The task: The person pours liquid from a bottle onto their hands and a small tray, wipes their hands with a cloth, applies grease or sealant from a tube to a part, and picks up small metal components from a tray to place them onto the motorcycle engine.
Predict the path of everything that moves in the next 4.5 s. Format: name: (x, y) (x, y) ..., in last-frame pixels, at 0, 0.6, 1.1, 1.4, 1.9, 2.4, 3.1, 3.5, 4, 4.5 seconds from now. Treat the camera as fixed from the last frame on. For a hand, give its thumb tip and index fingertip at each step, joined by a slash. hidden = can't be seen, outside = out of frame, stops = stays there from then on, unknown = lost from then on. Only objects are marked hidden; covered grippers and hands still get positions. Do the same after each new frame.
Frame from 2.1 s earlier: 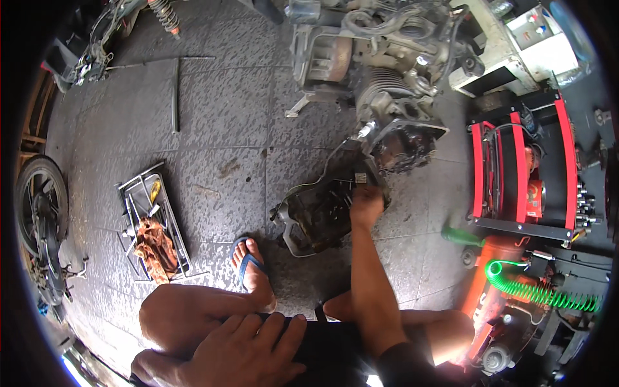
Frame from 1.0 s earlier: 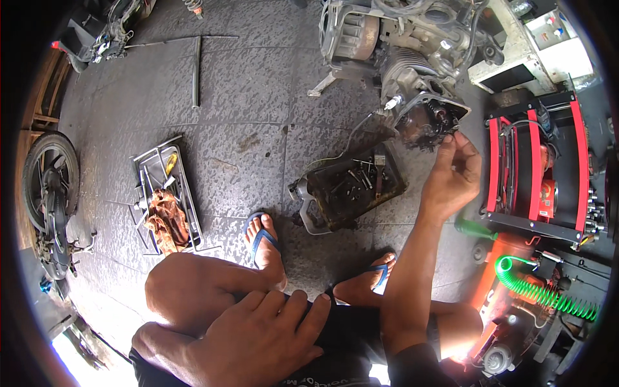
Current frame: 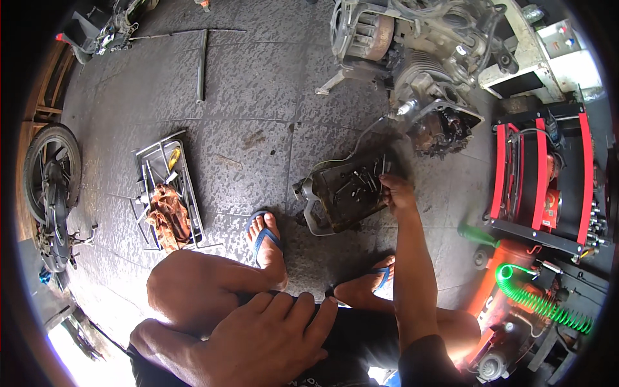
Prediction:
long silver bolt: (384, 166) (453, 152) (447, 130) (444, 127) (449, 135) (448, 119) hidden hidden hidden hidden
small metal nut: hidden hidden hidden hidden hidden hidden hidden hidden (354, 184) (422, 219)
left hand: (316, 355)/(328, 306) (316, 345)/(319, 297) (312, 321)/(321, 277) (317, 319)/(320, 274) (315, 319)/(319, 274) (318, 320)/(322, 274) (324, 338)/(324, 293) (320, 347)/(326, 301) (320, 351)/(327, 306) (332, 350)/(338, 303)
right hand: (381, 177)/(381, 177) (453, 171)/(449, 165) (447, 140)/(442, 137) (446, 135)/(444, 132) (450, 145)/(446, 137) (435, 156)/(446, 128) (398, 184)/(395, 180) (354, 196)/(352, 193) (351, 186)/(351, 180) (425, 230)/(424, 210)

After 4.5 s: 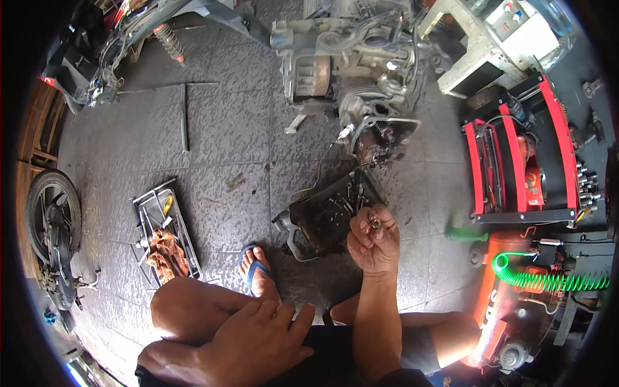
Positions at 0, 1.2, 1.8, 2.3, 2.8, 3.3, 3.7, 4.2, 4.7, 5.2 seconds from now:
small metal nut: (375, 223) (391, 167) (395, 166) (397, 165) (396, 163) hidden hidden hidden hidden hidden
small metal nut: hidden hidden hidden hidden hidden hidden (321, 215) (353, 192) (366, 169) (368, 169)
right hand: (379, 232)/(376, 215) (390, 169)/(396, 170) (393, 186)/(388, 182) (389, 193)/(392, 175) (393, 165)/(396, 170) (329, 236)/(332, 233) (320, 216)/(320, 213) (357, 195)/(354, 188) (368, 174)/(368, 169) (368, 175)/(369, 170)

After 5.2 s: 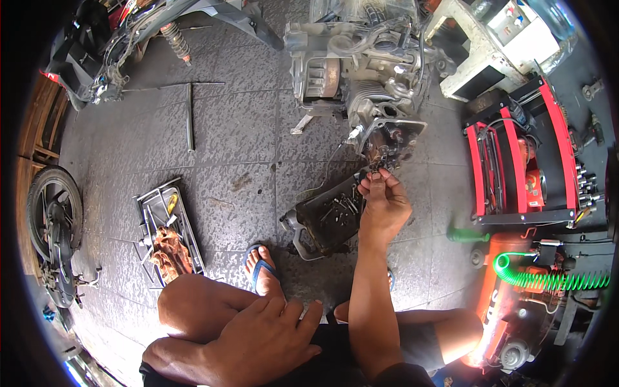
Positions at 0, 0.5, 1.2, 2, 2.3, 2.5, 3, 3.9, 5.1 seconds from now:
right hand: (377, 175)/(377, 170) (371, 177)/(377, 174) (372, 176)/(377, 177) (373, 176)/(378, 176) (372, 175)/(379, 174) (371, 176)/(378, 175) (370, 172)/(379, 177) (376, 169)/(363, 178) (370, 165)/(377, 176)

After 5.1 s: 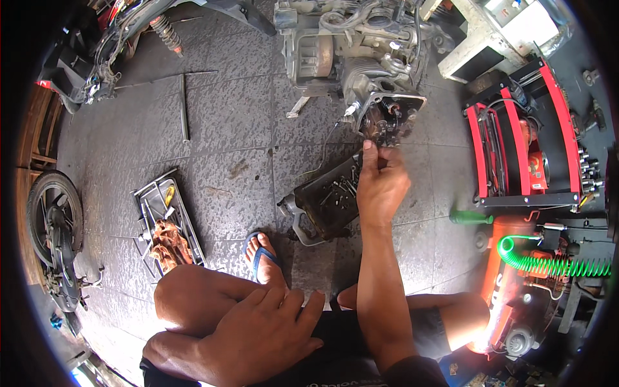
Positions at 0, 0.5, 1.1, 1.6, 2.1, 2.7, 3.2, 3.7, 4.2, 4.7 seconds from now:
right hand: (369, 144)/(376, 156) (369, 146)/(373, 157) (367, 147)/(373, 156) (409, 149)/(408, 140) (414, 133)/(414, 129) (407, 133)/(415, 129) (421, 118)/(412, 136) (405, 118)/(410, 138) (415, 115)/(410, 139) (419, 118)/(417, 134)

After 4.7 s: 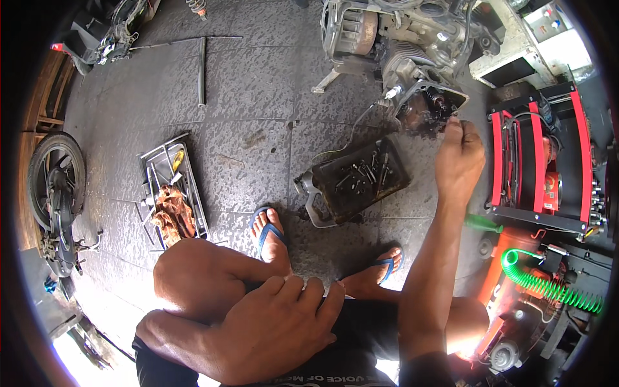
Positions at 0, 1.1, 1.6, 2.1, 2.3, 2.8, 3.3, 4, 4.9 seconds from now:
small metal nut: hidden (369, 172) (407, 141) (410, 138) (412, 135) (393, 140) (410, 133) (418, 128) (420, 129)
left hand: (331, 339)/(339, 289) (316, 338)/(328, 289) (325, 340)/(331, 291) (327, 341)/(334, 293) (323, 341)/(329, 294) (328, 341)/(337, 293) (332, 342)/(341, 293) (331, 344)/(340, 295) (326, 346)/(337, 297)
right hand: (458, 115)/(450, 130) (369, 172)/(373, 169) (403, 146)/(410, 143) (406, 142)/(405, 148) (413, 139)/(400, 148) (387, 146)/(390, 152) (411, 131)/(402, 145) (419, 127)/(403, 144) (415, 129)/(409, 142)

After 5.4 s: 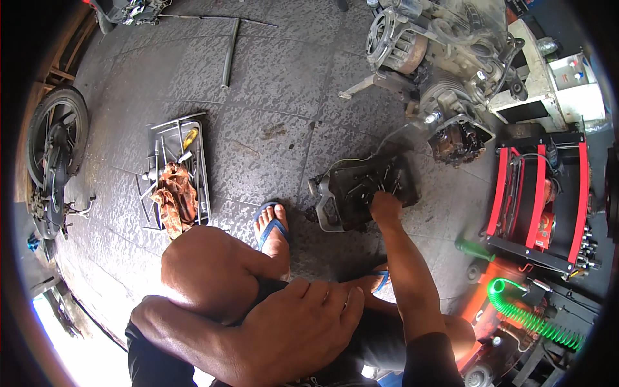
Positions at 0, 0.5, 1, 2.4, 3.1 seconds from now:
small metal nut: hidden (401, 189) (453, 159) (454, 150) (453, 159)
left hand: (342, 340)/(357, 294) (337, 343)/(359, 298) (333, 346)/(354, 301) (335, 352)/(354, 306) (339, 351)/(363, 305)
right hand: (374, 203)/(379, 202) (399, 194)/(400, 187) (449, 163)/(449, 160) (452, 152)/(455, 157) (448, 159)/(449, 164)

